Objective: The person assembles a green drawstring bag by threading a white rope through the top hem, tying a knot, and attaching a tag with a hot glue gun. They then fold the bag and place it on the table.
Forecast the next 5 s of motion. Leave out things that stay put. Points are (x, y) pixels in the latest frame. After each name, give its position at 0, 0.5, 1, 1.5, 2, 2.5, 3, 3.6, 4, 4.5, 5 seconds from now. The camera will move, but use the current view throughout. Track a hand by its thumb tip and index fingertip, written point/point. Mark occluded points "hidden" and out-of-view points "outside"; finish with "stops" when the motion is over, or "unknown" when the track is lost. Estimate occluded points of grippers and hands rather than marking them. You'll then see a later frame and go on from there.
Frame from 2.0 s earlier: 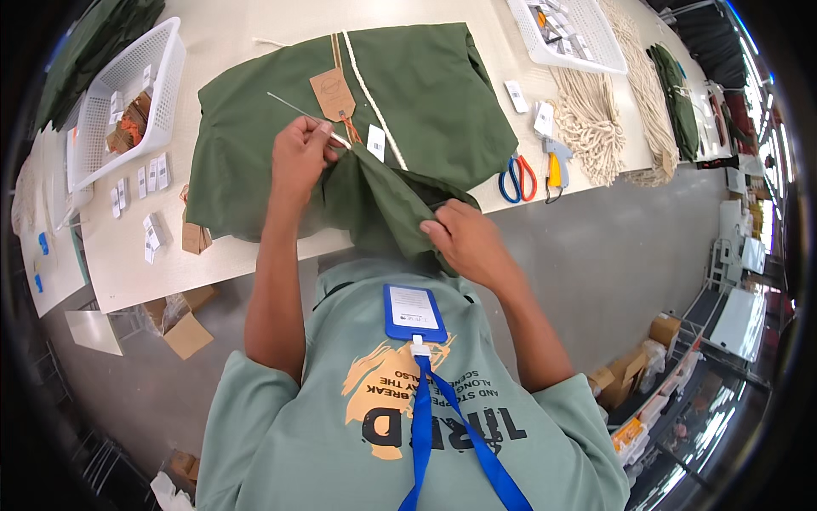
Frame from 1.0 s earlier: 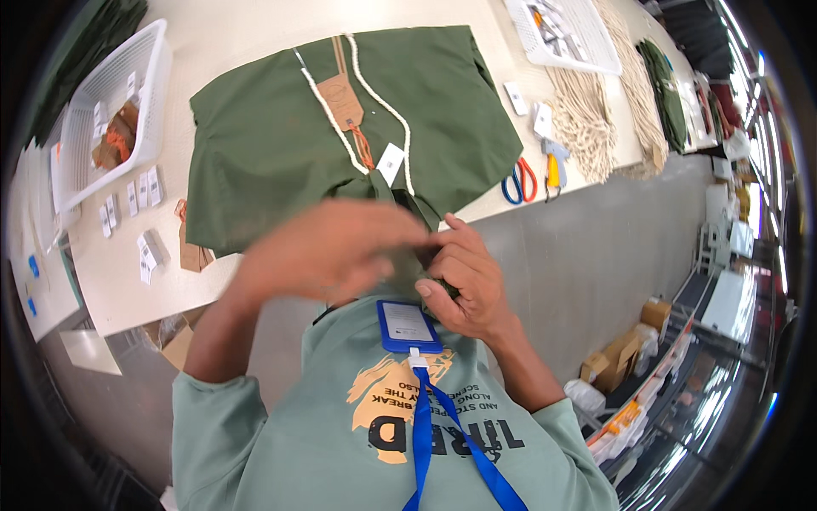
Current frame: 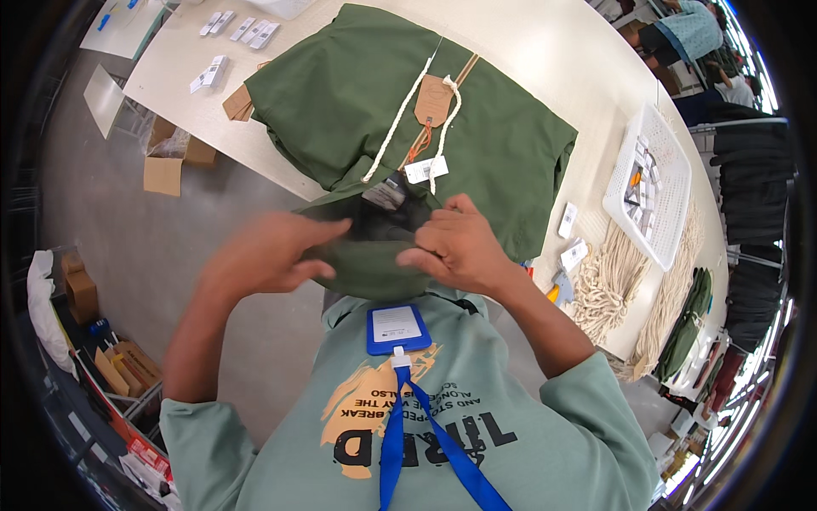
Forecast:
green garment with hang tags: (402, 147) (407, 144) (398, 167) (406, 162) (401, 162) (399, 153) (418, 135) stops
white rope drawstring: (398, 121) (398, 123) (404, 158) (408, 153) (408, 154) (401, 150) (402, 164) (414, 168) (411, 172) (421, 184) (459, 216)
thin metal threading needle: (437, 49) (437, 49) (437, 49) (437, 49) (437, 49) (415, 67) (433, 74) (469, 146) (570, 254) (550, 263) (551, 258)
left hand: (323, 261)/(331, 249) (333, 293)/(323, 290) (323, 344)/(316, 329) (319, 320)/(316, 320) (318, 318)/(316, 312) (317, 315)/(314, 303) (413, 145)/(430, 145) (420, 177)/(418, 199) (394, 176)/(397, 200) (420, 198)/(415, 218) (461, 218)/(450, 238)
right hand: (398, 263)/(436, 257) (376, 235)/(410, 234) (438, 137)/(429, 131) (463, 108)/(459, 104) (457, 98)/(453, 94) (407, 62)/(422, 69) (435, 47)/(427, 61) (509, 126)/(496, 130) (609, 228)/(597, 223) (553, 245)/(553, 245) (477, 231)/(475, 205)

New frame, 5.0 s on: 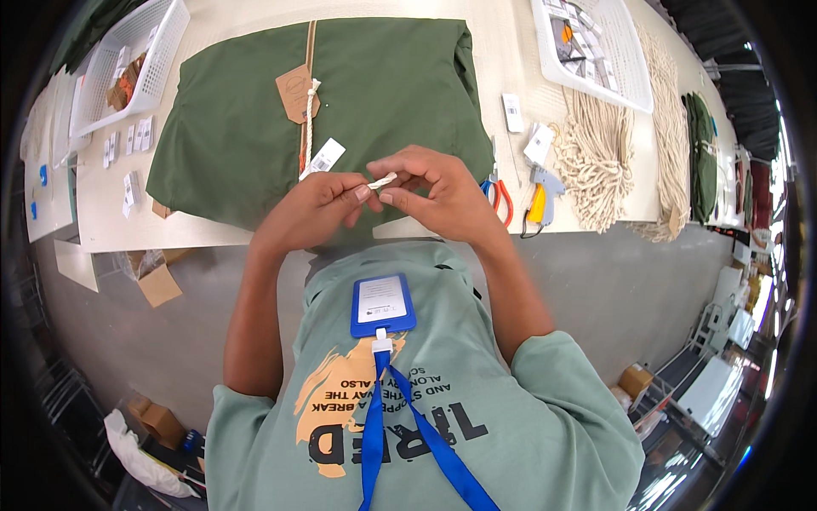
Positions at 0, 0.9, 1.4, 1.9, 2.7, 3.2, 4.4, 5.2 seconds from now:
white rope drawstring: (364, 188) (337, 160) (323, 160) (323, 163) (322, 176) (333, 161) (332, 154) (338, 158)
left hand: (367, 189)/(373, 211) (329, 158)/(342, 163) (337, 175)/(342, 185) (353, 183)/(352, 183) (348, 196)/(346, 189) (345, 166)/(344, 165) (341, 157)/(346, 156) (341, 164)/(343, 155)
right hand: (388, 192)/(371, 169) (378, 147)/(373, 153) (356, 194)/(346, 188) (354, 171)/(355, 168) (340, 178)/(341, 175) (347, 153)/(349, 159) (351, 151)/(347, 156) (355, 157)/(352, 156)

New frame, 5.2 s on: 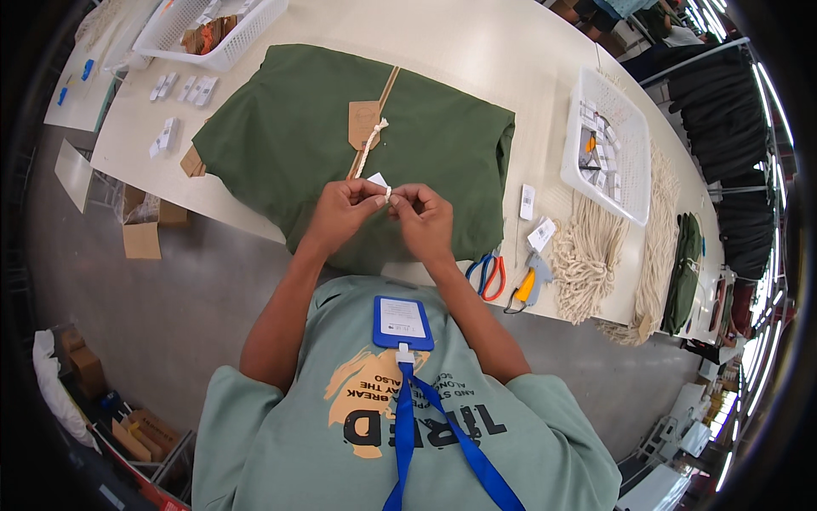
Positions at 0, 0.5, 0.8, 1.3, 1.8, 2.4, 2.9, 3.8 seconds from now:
green garment with hang tags: (368, 151) (368, 151) (368, 151) (368, 151) (368, 151) (368, 151) (368, 151) (374, 183)
white rope drawstring: (380, 192) (382, 203) (361, 179) (357, 184) (359, 255) (367, 241) (342, 204) (295, 178)
left hand: (382, 197)/(384, 191) (378, 204)/(379, 208) (376, 209)/(376, 218) (389, 214)/(362, 228) (366, 246)/(347, 248) (360, 242)/(360, 242) (342, 189)/(346, 191) (349, 261)/(338, 253)
right hand: (394, 196)/(392, 195) (406, 199)/(405, 196) (378, 222)/(375, 195) (369, 248)/(376, 260) (355, 271)/(366, 269) (373, 259)/(388, 244) (361, 186)/(364, 184) (268, 127)/(283, 132)

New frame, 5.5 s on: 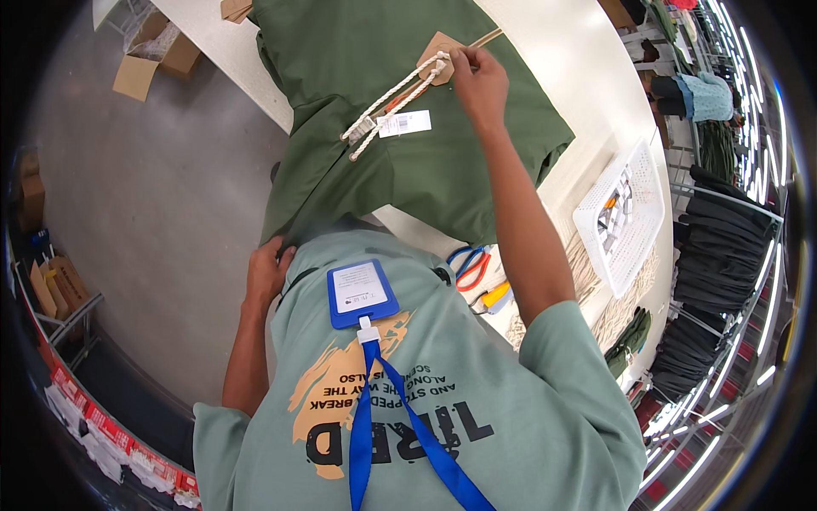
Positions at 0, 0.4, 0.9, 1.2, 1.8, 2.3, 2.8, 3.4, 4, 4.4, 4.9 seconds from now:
green garment with hang tags: (402, 115) (397, 110) (397, 107) (397, 98) (436, 84) (422, 90) (456, 106) (549, 219) (602, 427) (630, 406) (605, 358)
white rope drawstring: (396, 100) (397, 99) (399, 100) (415, 79) (440, 62) (403, 97) (397, 43) (684, 65) (646, 327) (635, 347) (629, 358)
left hand: (292, 249)/(287, 240) (291, 236)/(286, 222) (305, 111)/(299, 123) (334, 46)/(323, 64) (332, 26)/(343, 18) (283, 82)/(285, 93) (302, 17)/(342, 60) (504, 2)/(505, 1) (671, 364)/(668, 363) (693, 348)/(690, 345) (607, 331)/(602, 321)
right hand: (450, 50)/(457, 53) (401, 194)/(397, 204) (388, 197)/(378, 207) (454, 181)/(437, 191) (473, 217)/(467, 214) (495, 209)/(479, 232) (599, 223)/(584, 203) (611, 399)/(607, 378) (572, 494)/(572, 490) (608, 455)/(605, 452) (580, 394)/(568, 390)

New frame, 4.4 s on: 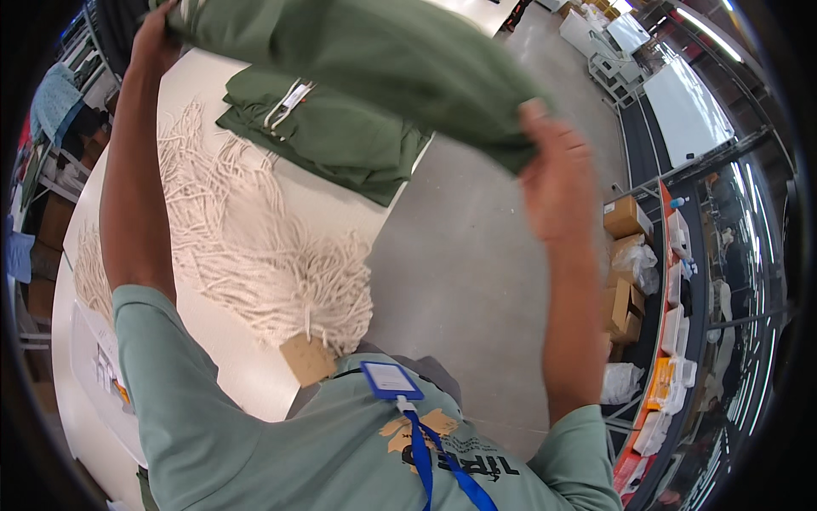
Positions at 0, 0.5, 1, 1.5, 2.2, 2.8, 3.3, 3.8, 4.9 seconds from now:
green garment with hang tags: (370, 64) (324, 131) (316, 137) (327, 142) (396, 164) (419, 44) (512, 36) (536, 36) outside
white rope drawstring: (165, 285) (292, 101) (280, 117) (293, 122) (395, 176) (416, 41) (524, 33) (541, 28) outside
stack of folded green garments with drawstrings: (325, 134) (325, 134) (327, 125) (333, 128) (404, 155) (437, 44) (518, 31) (537, 34) outside
left hand: (174, 4)/(187, 4) (228, 248)/(227, 250) (251, 217)/(252, 218) (251, 148)/(252, 151) (325, 124)/(307, 132) outside outside (512, 3)/(506, 5) (523, 82)/(522, 86)
right hand: (527, 125)/(516, 137) (406, 157)/(410, 173) (378, 157)/(401, 165) (408, 141)/(402, 149) (478, 155)/(469, 159) (511, 19)/(503, 23) (570, 45)/(565, 48) (576, 41)/(573, 45) (535, 77)/(536, 78)

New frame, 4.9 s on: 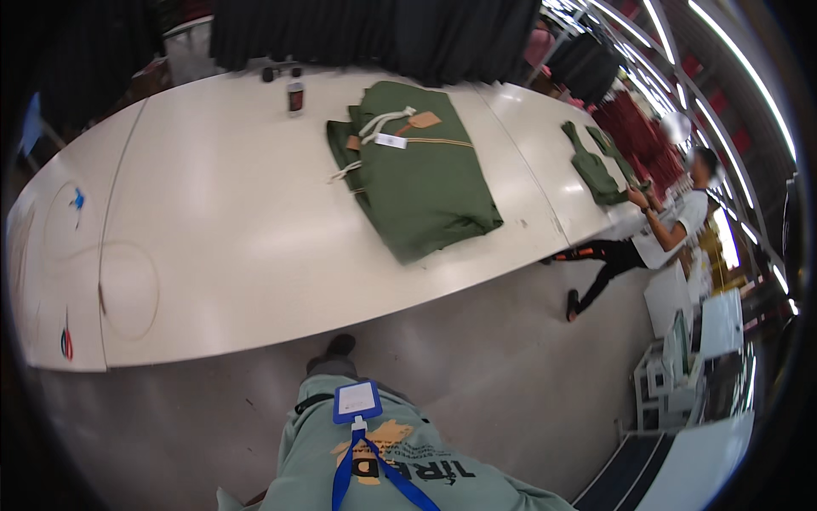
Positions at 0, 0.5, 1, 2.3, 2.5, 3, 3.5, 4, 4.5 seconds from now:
left hand: (289, 446)/(287, 448) (187, 448)/(192, 451) unknown
right hand: (420, 428)/(424, 430) (422, 385)/(420, 387) (245, 434)/(251, 431) unknown

